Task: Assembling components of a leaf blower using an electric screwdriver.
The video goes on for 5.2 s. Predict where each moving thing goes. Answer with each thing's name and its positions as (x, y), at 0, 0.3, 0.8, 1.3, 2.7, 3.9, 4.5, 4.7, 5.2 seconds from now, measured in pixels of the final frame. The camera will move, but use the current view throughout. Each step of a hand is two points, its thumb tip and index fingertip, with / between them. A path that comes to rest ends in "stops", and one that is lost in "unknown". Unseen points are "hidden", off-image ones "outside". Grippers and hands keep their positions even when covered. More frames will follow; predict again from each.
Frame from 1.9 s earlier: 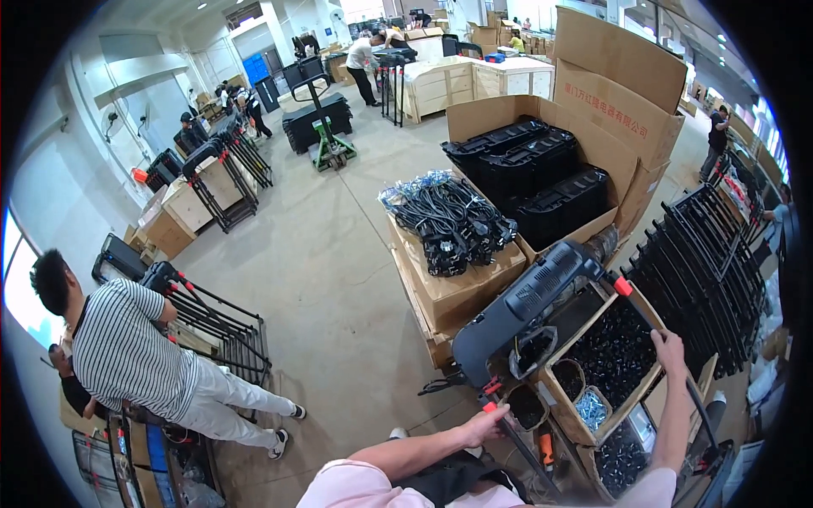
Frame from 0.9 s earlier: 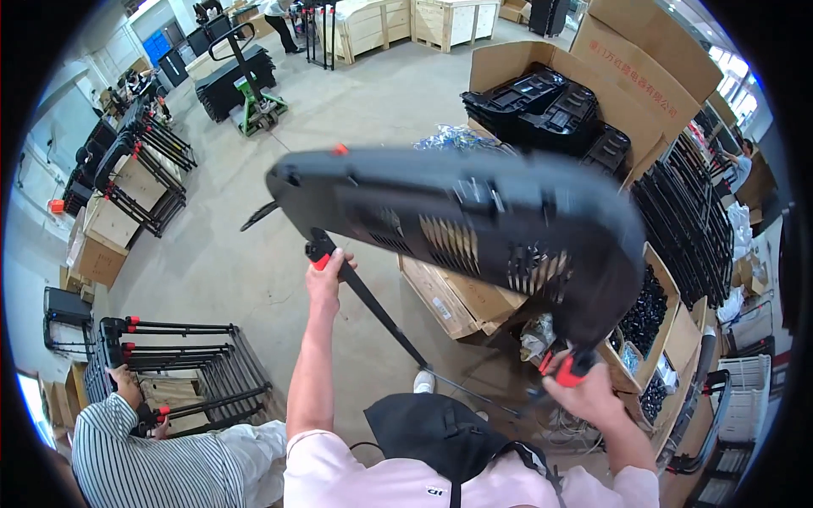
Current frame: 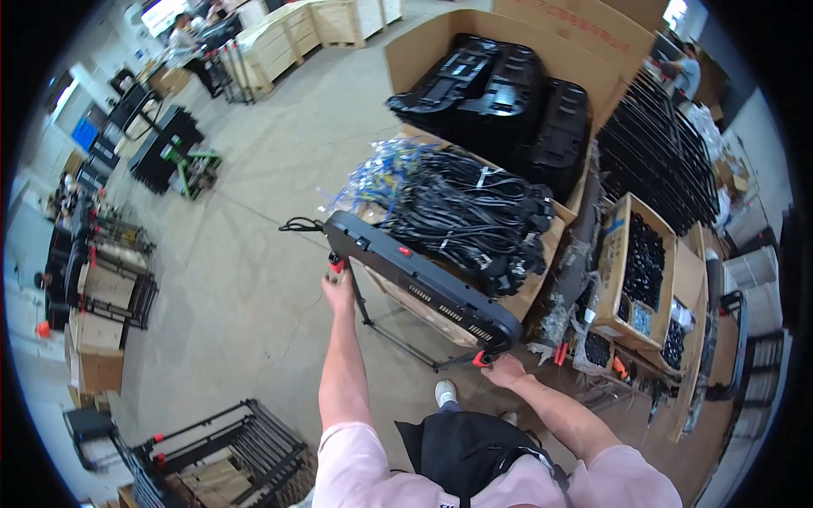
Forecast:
bare black tube frame with red clips: hidden hidden (740, 366) (741, 362) (672, 452) (685, 330) (649, 330) (628, 316) (673, 335)
black power screwdriver with hose: hidden hidden (657, 408) (657, 408) (657, 408) (657, 408) (657, 408) (657, 408) (650, 389)
left hand: (356, 274)/(345, 274) (417, 373)/(414, 380) (471, 374)/(463, 374) (536, 382)/(528, 373) (689, 465)/(682, 467) (566, 298)/(562, 310) (530, 297)/(519, 287) (529, 291)/(517, 278) (665, 324)/(663, 321)
right hand: (487, 371)/(492, 366) (513, 406)/(515, 399) (682, 397)/(681, 396) (733, 395)/(733, 398) (606, 477)/(604, 467) (721, 423)/(717, 424) (683, 406)/(681, 401) (654, 409)/(654, 407) (642, 394)/(640, 396)

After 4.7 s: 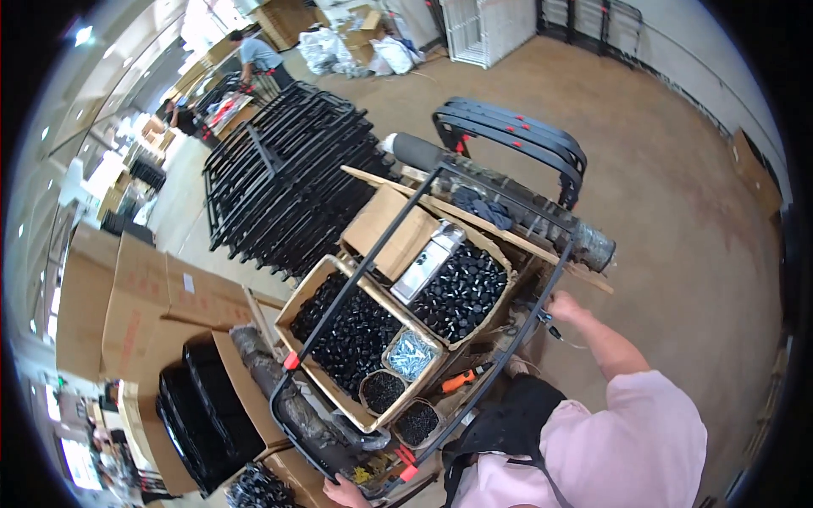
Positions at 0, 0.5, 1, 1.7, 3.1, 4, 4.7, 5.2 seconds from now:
black power screwdriver with hose: (544, 317) (519, 307) (618, 258) (608, 212) (607, 218) (431, 130) (429, 134) (430, 139)
left hand: (336, 476)/(325, 479) (399, 362)/(399, 356) (562, 224)/(564, 221) (592, 192)/(598, 203) (603, 204)/(602, 208) (422, 122)/(430, 129) (421, 127)/(428, 134) (421, 131)/(426, 137)
right hand: (548, 307)/(548, 300) (524, 312)/(527, 312) (612, 278)/(613, 276) (600, 230)/(604, 234) (605, 241)/(607, 239) (438, 145)/(447, 152) (437, 150)/(449, 157) (436, 161)/(444, 164)

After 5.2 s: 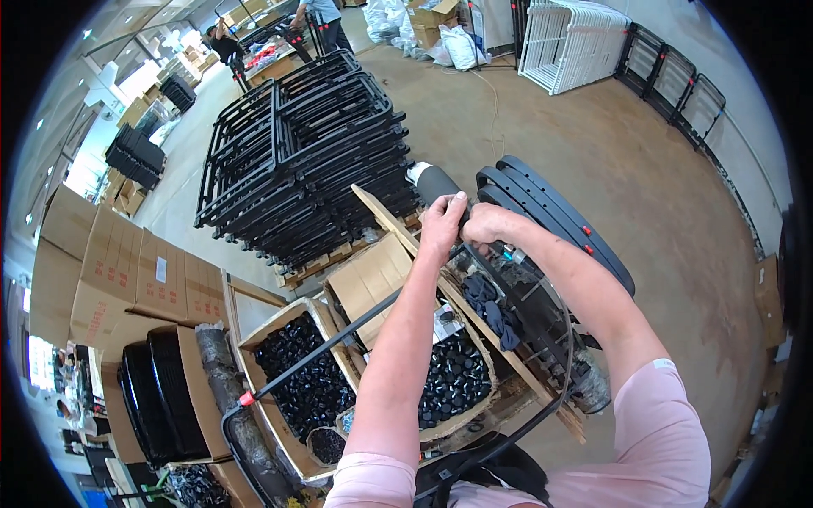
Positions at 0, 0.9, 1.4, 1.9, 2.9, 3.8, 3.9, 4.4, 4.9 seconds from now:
black power screwdriver with hose: (467, 218) (370, 332) (287, 437) (286, 430) (284, 413) (286, 432) (291, 431) (291, 426) (290, 424)
left hand: (461, 194)/(465, 199) (341, 335)/(375, 338) (282, 429)/(290, 435) (282, 423)/(290, 428) (283, 407)/(285, 412) (286, 424)/(286, 428) (289, 425)/(288, 429) stops
right hand: (465, 241)/(474, 245) (387, 353)/(378, 317) (312, 454)/(294, 433) (310, 449)/(293, 427) (305, 437)/(289, 424) (312, 449)/(298, 436) (317, 449)/(302, 433) (316, 447)/(303, 425) (317, 444)/(302, 422)

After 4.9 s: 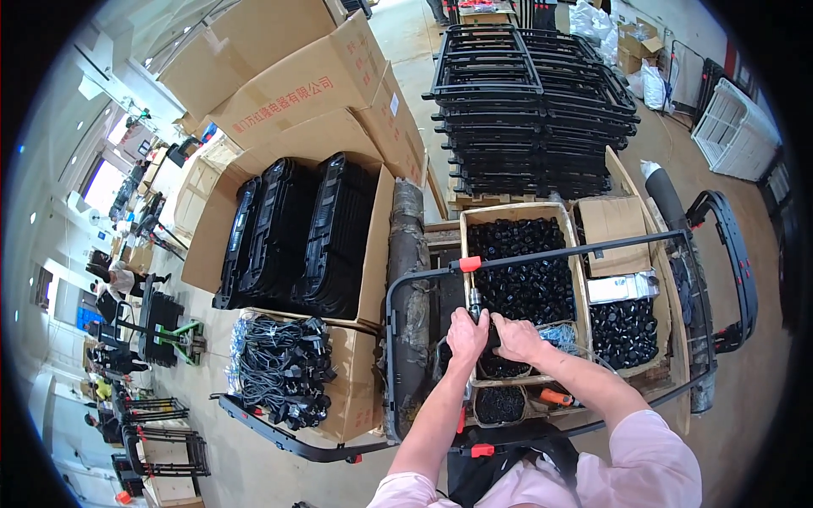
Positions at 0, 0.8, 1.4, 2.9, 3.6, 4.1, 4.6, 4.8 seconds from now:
black power screwdriver with hose: (479, 316) (478, 308) (481, 307) (476, 462) (475, 475) (473, 470) stops
left hand: (486, 311)/(468, 318) (487, 304)/(466, 308) (488, 302)/(467, 306) (483, 456)/(480, 455) (481, 469)/(478, 470) (479, 465)/(474, 465) (478, 460)/(470, 458) (479, 460)/(469, 458)
right hand: (497, 349)/(498, 318) (497, 342)/(498, 305) (497, 341)/(493, 315) (505, 486)/(496, 468) (487, 501)/(489, 479) (485, 497)/(490, 471) stops

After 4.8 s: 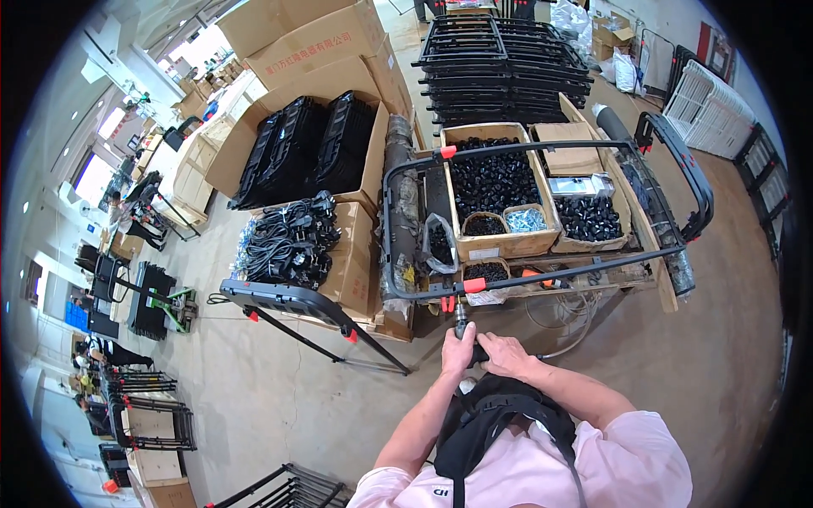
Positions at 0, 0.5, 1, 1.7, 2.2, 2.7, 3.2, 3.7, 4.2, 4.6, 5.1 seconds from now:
black power screwdriver with hose: (465, 333) (464, 338) (468, 344) (481, 338) (480, 333) (480, 332) (481, 339) (574, 322) (620, 282) (627, 277) (627, 277)
small black threaded foot knob: hidden hidden hidden hidden hidden hidden hidden hidden hidden (543, 210) (582, 188)
left hand: (472, 324)/(463, 334) (472, 329)/(465, 338) (474, 338)/(470, 347) (486, 332)/(480, 342) (486, 327)/(478, 337) (486, 327)/(478, 336) (488, 336)/(482, 345) (551, 322)/(546, 319) (561, 220)/(559, 212) (548, 222)/(544, 215) (586, 189)/(585, 199)
right hand: (484, 365)/(482, 338) (482, 371)/(481, 351) (487, 378)/(486, 357) (498, 371)/(500, 344) (498, 366)/(499, 337) (498, 366)/(497, 347) (499, 374)/(499, 355) (572, 348)/(579, 329) (614, 292)/(622, 280) (622, 302)/(620, 299) (594, 215)/(594, 212)

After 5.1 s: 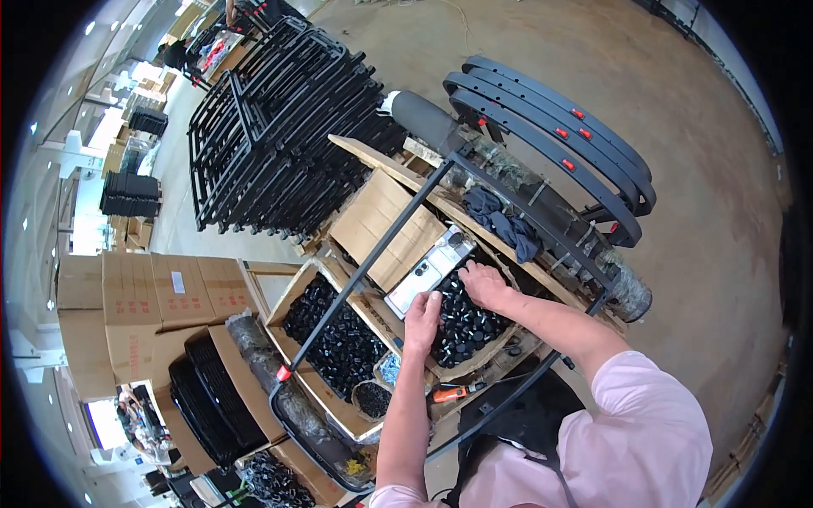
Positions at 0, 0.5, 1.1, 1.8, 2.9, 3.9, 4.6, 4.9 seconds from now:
small black threaded foot knob: (429, 293) (404, 205) (433, 156) (439, 159) (439, 162) (442, 159) stops
small black threaded foot knob: (465, 268) (487, 330) (552, 334) (607, 301) (609, 292) stops
left hand: (434, 295)/(443, 300) (414, 206)/(411, 206) (435, 158)/(432, 154) (436, 167)/(444, 154) (441, 161)/(440, 154) (445, 162)/(441, 153) stops
right hand: (470, 284)/(468, 278) (492, 341)/(487, 332) (554, 344)/(550, 332) (602, 313)/(603, 295) (603, 300)/(611, 292) (604, 295)/(621, 296) (600, 304)/(621, 299) (601, 301)/(621, 298)

